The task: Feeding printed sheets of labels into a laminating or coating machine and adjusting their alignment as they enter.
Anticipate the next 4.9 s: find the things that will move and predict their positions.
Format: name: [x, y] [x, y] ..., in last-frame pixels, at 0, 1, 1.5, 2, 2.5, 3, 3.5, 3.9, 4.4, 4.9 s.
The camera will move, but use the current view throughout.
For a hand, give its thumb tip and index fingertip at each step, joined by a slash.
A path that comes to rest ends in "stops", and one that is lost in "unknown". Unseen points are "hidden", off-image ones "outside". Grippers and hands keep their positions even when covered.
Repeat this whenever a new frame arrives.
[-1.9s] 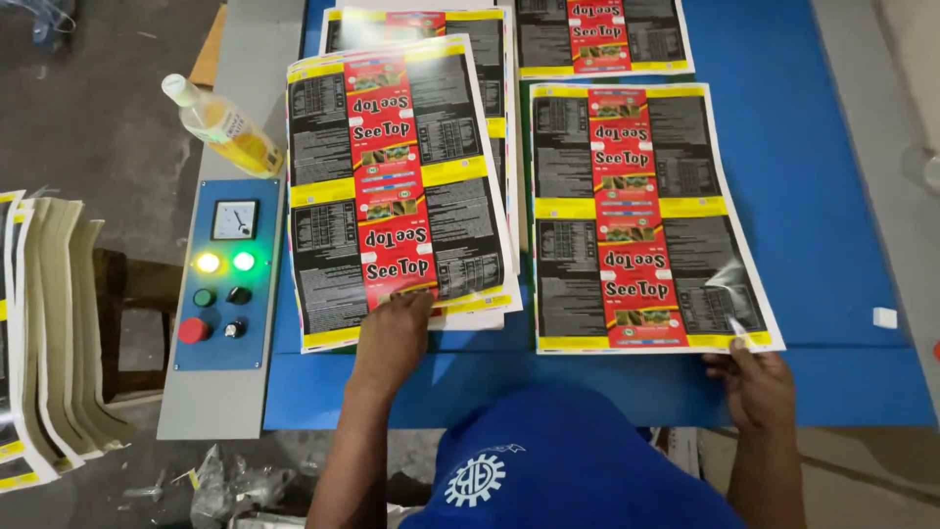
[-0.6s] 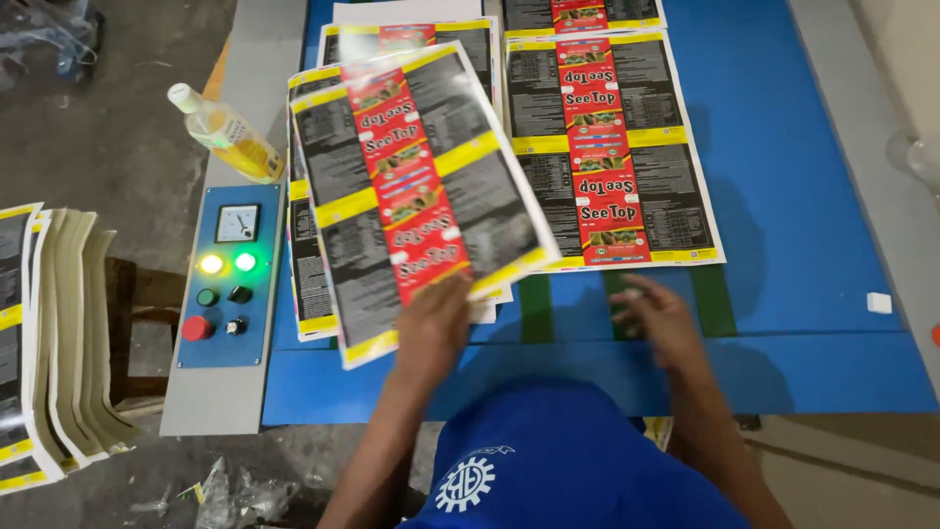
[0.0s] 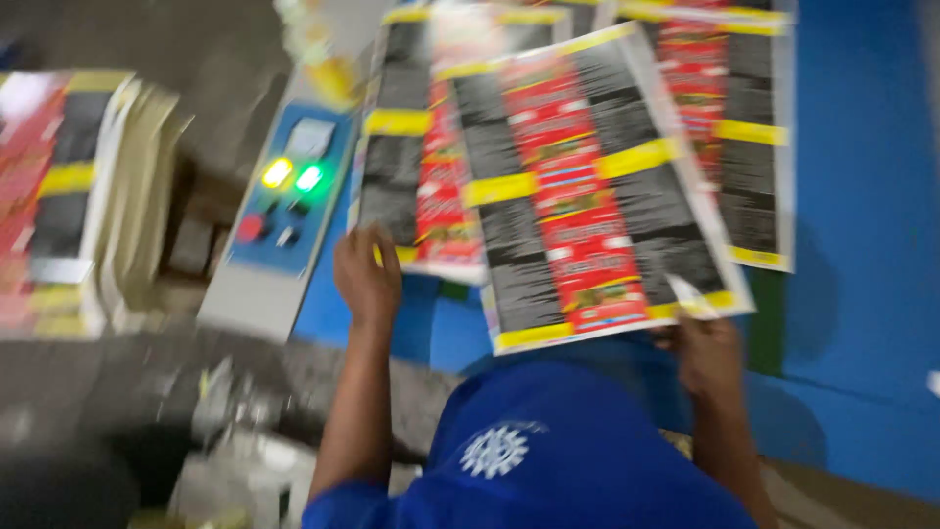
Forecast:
printed SeeTop label sheet: [585, 184] [684, 206] [729, 201] [749, 198] [747, 197] [765, 182] [826, 127] [777, 118] [823, 43] [823, 43]
printed SeeTop label sheet: [419, 135] [419, 135] [419, 135] [419, 135] [419, 135] [419, 135] [536, 111] [533, 122] [520, 117] [554, 164]
left hand: [394, 234]/[389, 228] [290, 245]/[275, 247] [285, 250]/[264, 251] [286, 249]/[259, 251] [300, 245]/[276, 258] [498, 279]/[482, 230] [479, 266]/[482, 246] [479, 279]/[481, 254] [462, 230]/[464, 217] [572, 309]/[575, 289]
right hand: [679, 314]/[677, 310] [773, 384]/[770, 376] [776, 390]/[775, 377] [769, 388]/[768, 379] [768, 387]/[767, 377] [763, 378]/[758, 367] [737, 307]/[729, 304] [735, 256]/[727, 252] [702, 292]/[698, 277] [600, 301]/[591, 290]

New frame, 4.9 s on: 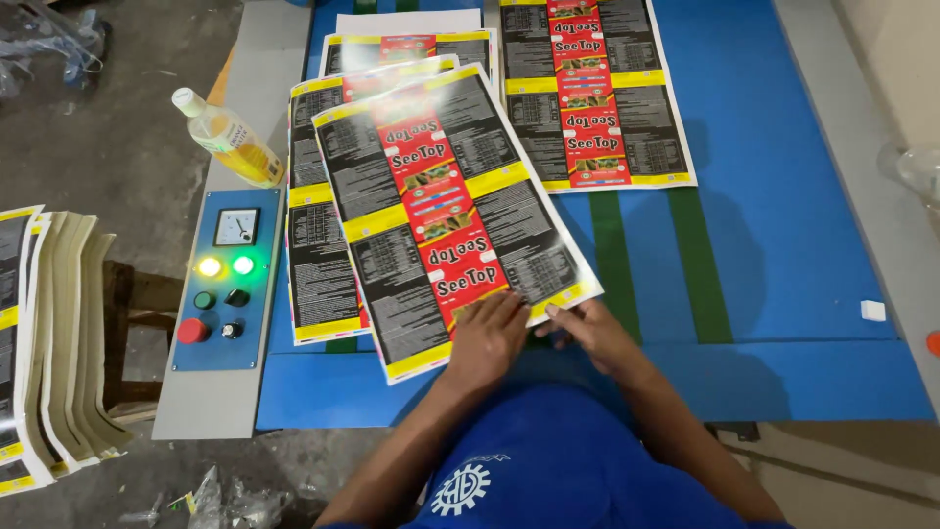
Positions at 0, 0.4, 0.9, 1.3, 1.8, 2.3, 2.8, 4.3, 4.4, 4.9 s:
printed SeeTop label sheet: [439, 210] [492, 213] [602, 224] [620, 232] [608, 207] [600, 163] [583, 63] stops
printed SeeTop label sheet: [320, 220] [320, 220] [320, 220] [391, 179] [400, 182] [394, 184] [410, 201] [616, 225] [616, 227] [614, 219]
printed SeeTop label sheet: hidden hidden hidden hidden hidden hidden [308, 287] [377, 178] stops
left hand: [524, 327]/[523, 307] [478, 315]/[477, 291] [446, 323]/[425, 279] [424, 299]/[427, 292] [434, 293]/[432, 289] [429, 297]/[428, 287] [482, 310]/[479, 298] [414, 303]/[411, 284] [406, 294]/[403, 284] [420, 301]/[417, 288]
right hand: [553, 312]/[543, 303] [619, 308]/[613, 301] [713, 341]/[710, 329] [723, 358]/[719, 349] [695, 325]/[691, 323] [682, 270]/[675, 266] [613, 309]/[606, 295] [740, 352]/[735, 341] [740, 356]/[734, 343] [727, 357]/[722, 343]

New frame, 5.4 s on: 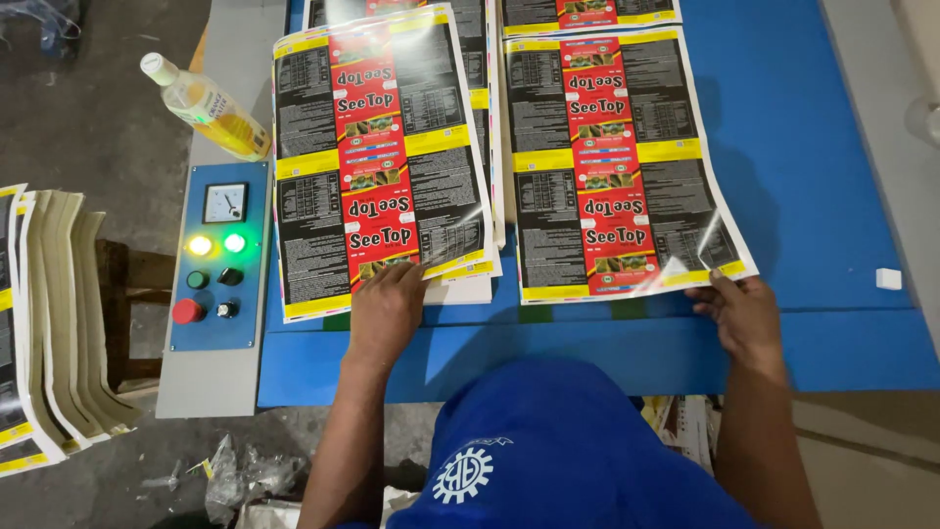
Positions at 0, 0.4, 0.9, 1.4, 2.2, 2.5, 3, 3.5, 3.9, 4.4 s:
printed SeeTop label sheet: [611, 159] [611, 124] [597, 16] [597, 16] [597, 16] [597, 16] [597, 16] [597, 16] hidden hidden
printed SeeTop label sheet: [374, 157] [376, 159] [381, 168] [430, 201] [616, 186] [636, 206] [632, 203] [617, 168] [613, 135] [599, 24]
printed SeeTop label sheet: hidden hidden hidden [309, 211] [309, 211] [375, 154] [382, 153] [382, 159] [381, 159] [423, 186]
left hand: [425, 283]/[419, 273] [417, 279]/[417, 267] [428, 280]/[427, 257] [538, 324]/[532, 292] [450, 306]/[425, 256] [419, 276]/[418, 259] [426, 272]/[421, 256] [428, 274]/[424, 262] [424, 277]/[423, 261] [502, 293]/[502, 271]
right hand: [714, 273]/[708, 267] [703, 231]/[694, 227] [657, 276]/[651, 261] [571, 295]/[561, 289] [733, 317]/[729, 305] [751, 341]/[745, 326] [742, 337]/[736, 321] [713, 285]/[710, 279] [705, 252]/[697, 241] [613, 287]/[606, 267]

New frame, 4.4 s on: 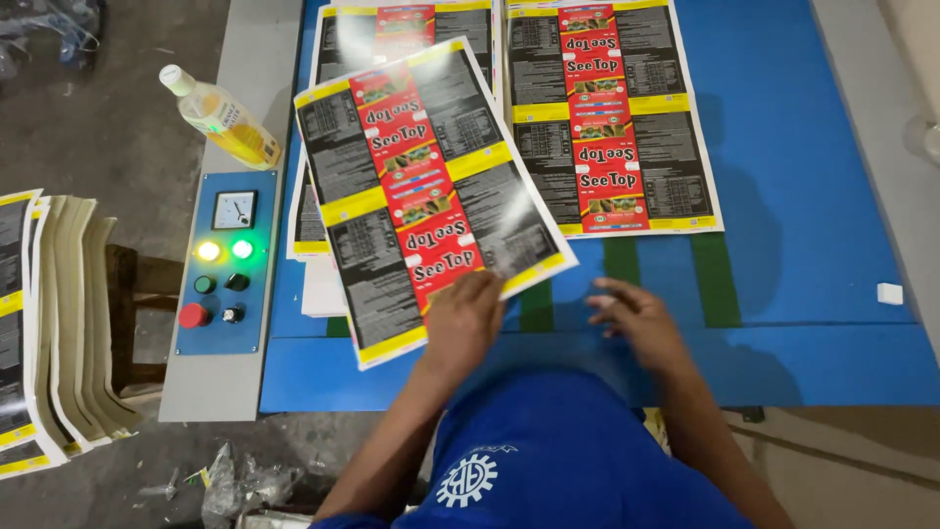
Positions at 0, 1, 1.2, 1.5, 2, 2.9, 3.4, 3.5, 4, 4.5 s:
printed SeeTop label sheet: [420, 193] [586, 183] [616, 193] [627, 208] [624, 204] [608, 151] [572, 101] stops
bunch of printed label sheets: [397, 37] [397, 37] [397, 37] [397, 37] [403, 136] [396, 144] [401, 142] [412, 149] [438, 238] [454, 289]
left hand: [498, 300]/[498, 278] [437, 280]/[409, 238] [448, 291]/[406, 237] [420, 268]/[409, 243] [406, 252]/[402, 247] [384, 265]/[394, 249] [322, 278]/[331, 259] [314, 283]/[327, 265] [285, 311]/[285, 311] [244, 258]/[235, 253]
right hand: [609, 297]/[603, 277] [710, 315]/[706, 303] [737, 334]/[733, 321] [748, 351]/[742, 335] [735, 347]/[730, 331] [705, 265]/[697, 256] [672, 276]/[664, 264] [644, 263]/[635, 251] [650, 193]/[588, 196] [617, 254]/[606, 249]

